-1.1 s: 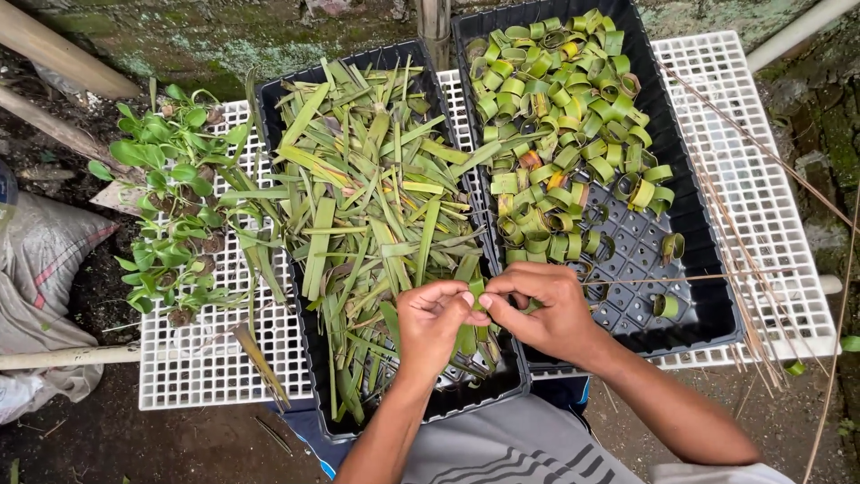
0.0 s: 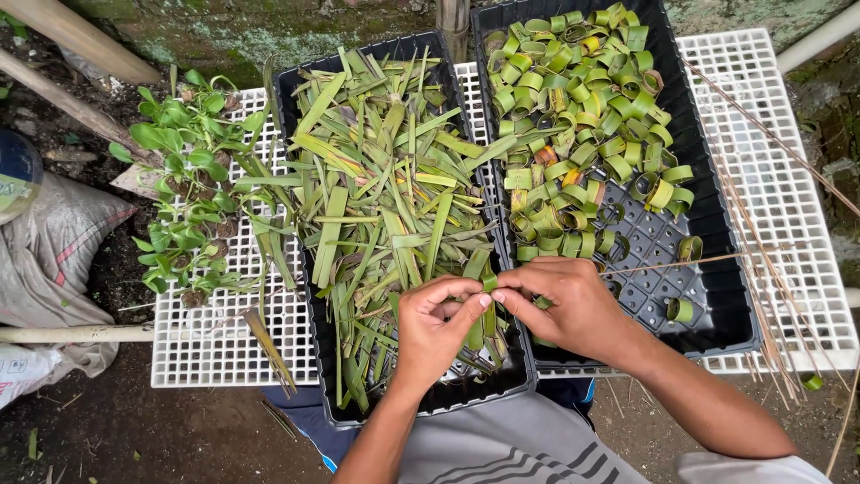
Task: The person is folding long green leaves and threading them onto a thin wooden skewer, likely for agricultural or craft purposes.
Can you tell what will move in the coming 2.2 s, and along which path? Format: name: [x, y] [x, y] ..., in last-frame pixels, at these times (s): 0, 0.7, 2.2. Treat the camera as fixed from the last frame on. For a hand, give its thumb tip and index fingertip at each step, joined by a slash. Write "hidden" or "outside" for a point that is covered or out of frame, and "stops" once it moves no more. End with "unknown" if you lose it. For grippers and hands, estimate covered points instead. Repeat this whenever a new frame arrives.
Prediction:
rolled green leaf ring: [490, 284] [453, 333] hidden
thin wooden skewer: [648, 268] [603, 266] [479, 334]
left hand: [488, 297]/[483, 288] [461, 346]/[457, 340] [409, 318]/[404, 337]
right hand: [499, 288]/[492, 290] [463, 344]/[467, 336] [502, 348]/[496, 334]

